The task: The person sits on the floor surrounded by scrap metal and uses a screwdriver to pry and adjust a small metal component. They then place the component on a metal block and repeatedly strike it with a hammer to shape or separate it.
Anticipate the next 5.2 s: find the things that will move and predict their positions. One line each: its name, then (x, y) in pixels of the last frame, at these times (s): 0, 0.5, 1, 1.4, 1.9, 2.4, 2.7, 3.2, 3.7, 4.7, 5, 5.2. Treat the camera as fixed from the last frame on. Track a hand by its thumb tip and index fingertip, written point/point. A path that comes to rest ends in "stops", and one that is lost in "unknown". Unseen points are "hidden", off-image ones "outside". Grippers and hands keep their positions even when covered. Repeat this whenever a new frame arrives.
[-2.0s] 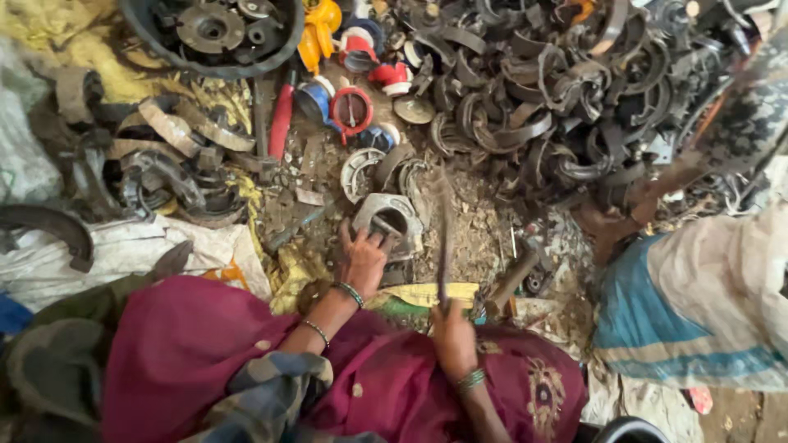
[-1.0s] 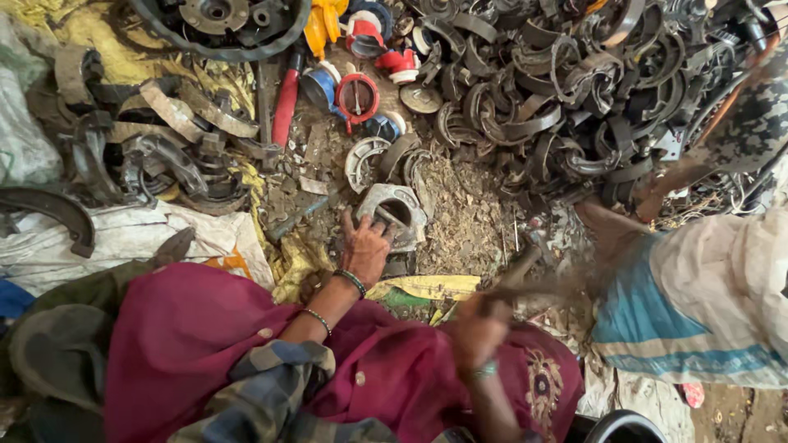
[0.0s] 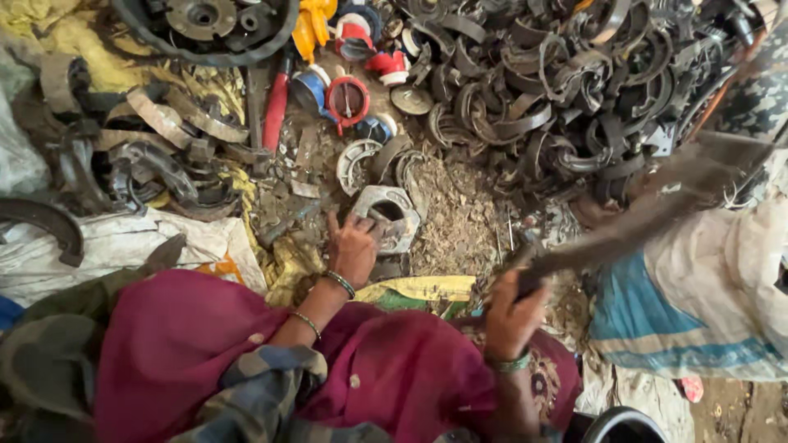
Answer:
curved machete-like blade: (609, 239) (446, 227) (416, 237) (634, 258) (649, 264) (542, 207) (443, 246) (438, 243) (432, 245) (432, 246) (438, 247) (451, 256)
small brake shoe with pale lining: (372, 231) (373, 229) (368, 232) (372, 231) (372, 233) (372, 237) (371, 233) (374, 241) (380, 239) (379, 224) (389, 229) (392, 235)
left hand: (375, 238)/(384, 223) (373, 240)/(383, 225) (371, 240)/(381, 228) (376, 240)/(380, 231) (373, 241)/(384, 229) (371, 246)/(384, 228) (371, 244)/(380, 227) (382, 252)/(374, 215) (389, 260)/(388, 245) (376, 229)/(377, 222) (390, 235)/(382, 227) (399, 239)/(390, 229)
right hand: (514, 277)/(522, 270) (436, 295)/(447, 288) (418, 289)/(427, 282) (492, 275)/(501, 266) (527, 276)/(546, 263) (479, 279)/(497, 276) (430, 287)/(440, 282) (425, 287)/(428, 284) (411, 290)/(422, 284) (409, 289)/(422, 285) (423, 291)/(415, 282) (432, 306)/(434, 292)

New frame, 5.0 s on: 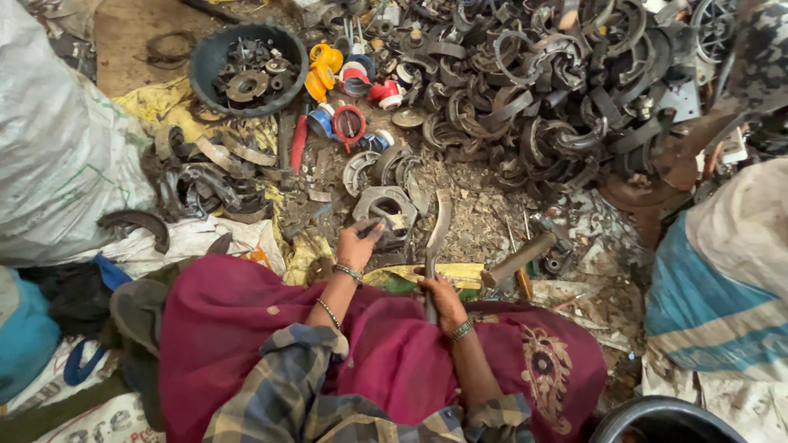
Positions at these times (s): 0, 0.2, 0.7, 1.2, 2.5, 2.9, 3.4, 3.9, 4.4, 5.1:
curved machete-like blade: (436, 241) (440, 244) (411, 256) (446, 220) (405, 250) (410, 252) (499, 220) (461, 206) (419, 223) (511, 182)
right hand: (424, 282)/(419, 276) (424, 290)/(429, 279) (422, 311)/(431, 288) (431, 291)/(449, 267) (415, 315)/(426, 288) (417, 315)/(429, 296) (446, 295)/(464, 280) (442, 287)/(454, 277) (421, 293)/(431, 283) (459, 278)/(465, 272)

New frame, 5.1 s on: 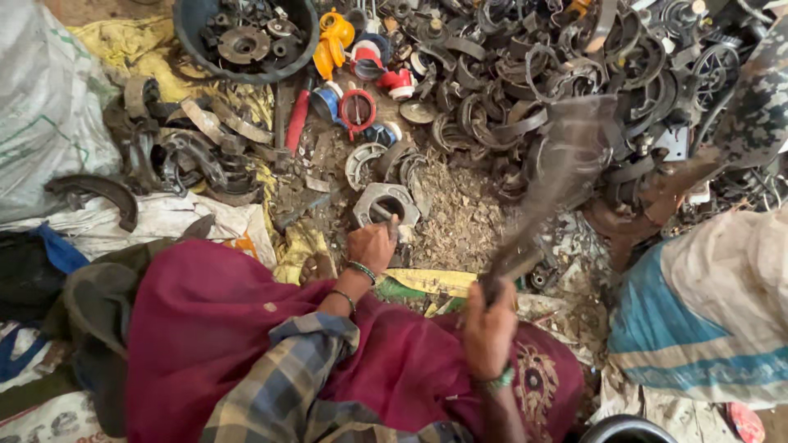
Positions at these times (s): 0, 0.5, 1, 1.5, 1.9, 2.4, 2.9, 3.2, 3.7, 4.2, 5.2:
curved machete-like blade: (542, 203) (457, 223) (421, 246) (447, 251) (650, 288) (550, 200) (457, 219) (632, 313) (655, 285) (534, 199) (421, 235)
right hand: (476, 292)/(480, 287) (439, 299)/(450, 295) (421, 304)/(434, 298) (426, 300)/(436, 296) (510, 292)/(523, 287) (479, 284)/(484, 276) (439, 288)/(451, 287) (503, 287)/(517, 281) (524, 282)/(536, 273) (475, 280)/(484, 275) (418, 294)/(431, 290)

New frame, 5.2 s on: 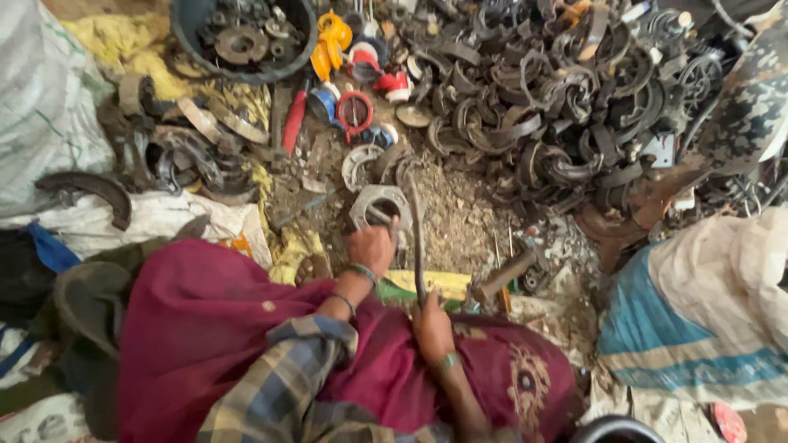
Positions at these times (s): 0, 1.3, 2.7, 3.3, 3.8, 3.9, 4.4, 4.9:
curved machete-like blade: (417, 240) (427, 250) (567, 208) (506, 206) (428, 242) (478, 212) (422, 238) (411, 250)
left hand: (398, 220)/(384, 243) (392, 219)/(378, 242) (394, 221)/(383, 244) (393, 216)/(380, 240) (389, 212)/(375, 236) (387, 212)/(376, 236) (381, 209)/(371, 233) (373, 210)/(367, 235)
right hand: (414, 298)/(426, 294) (418, 300)/(434, 296) (479, 278)/(481, 277) (454, 286)/(462, 282) (415, 294)/(426, 288) (445, 283)/(454, 281) (407, 293)/(423, 281) (410, 293)/(423, 280)

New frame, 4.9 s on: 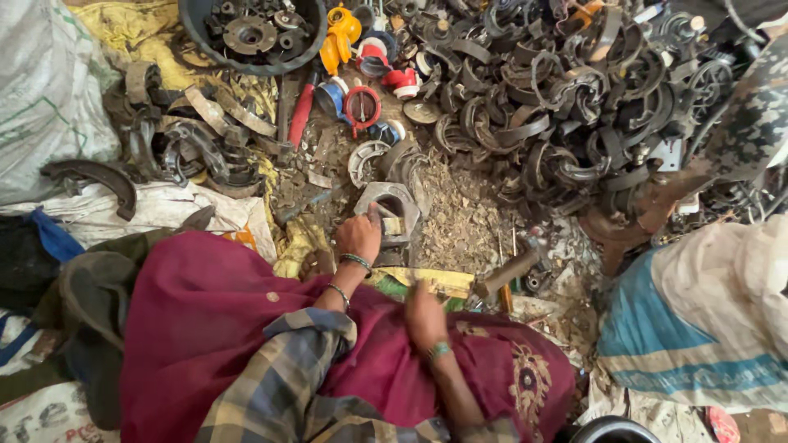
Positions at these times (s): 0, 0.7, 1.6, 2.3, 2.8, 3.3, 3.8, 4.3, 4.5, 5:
curved machete-like blade: (414, 246) (410, 235) (621, 240) (636, 320) (587, 211) (461, 204) (410, 230) (494, 230) (418, 234) (397, 238)
small brake shoe with pale lining: (388, 226) (390, 234) (390, 234) (391, 236) (387, 232) (387, 232) (388, 234) (385, 235) (384, 233) (373, 235)
left hand: (376, 205)/(370, 231) (385, 212)/(374, 243) (377, 210)/(369, 236) (379, 211)/(371, 233) (375, 210)/(368, 236) (373, 211)/(366, 233) (379, 208)/(370, 233) (368, 212)/(362, 237) (360, 208)/(359, 229) (355, 212)/(351, 238)
right hand: (413, 289)/(426, 276) (410, 290)/(419, 283) (494, 278)/(498, 273) (520, 289)/(528, 284) (484, 272)/(496, 263) (432, 272)/(444, 276) (405, 282)/(417, 281) (433, 279)/(438, 273) (407, 292)/(421, 283) (411, 291)/(419, 291)

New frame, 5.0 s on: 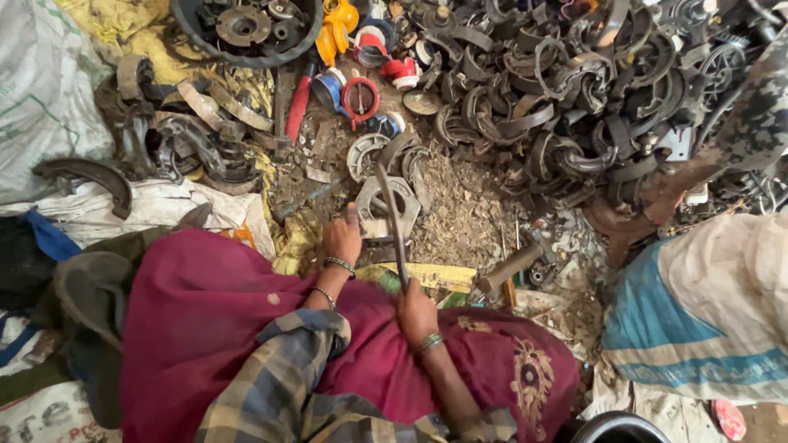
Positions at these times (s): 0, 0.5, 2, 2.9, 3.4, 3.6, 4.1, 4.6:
curved machete-like blade: (396, 231) (480, 236) (401, 234) (570, 224) (406, 219) (427, 224) (474, 245) (476, 241)
small brake shoe with pale lining: (372, 229) (382, 225) (375, 232) (376, 231) (371, 230) (373, 229) (394, 222) (402, 220)
left hand: (354, 206)/(350, 232) (352, 206)/(350, 233) (352, 208)/(348, 240) (353, 208)/(348, 235) (349, 207)/(350, 234) (349, 207)/(349, 232) (373, 204)/(369, 229) (396, 217)/(388, 200)
right hand: (410, 285)/(418, 285) (425, 275)/(428, 276) (402, 281)/(412, 276) (456, 263)/(462, 264) (407, 281)/(416, 276) (417, 273)/(424, 272) (443, 269)/(440, 276) (441, 268)/(443, 273)

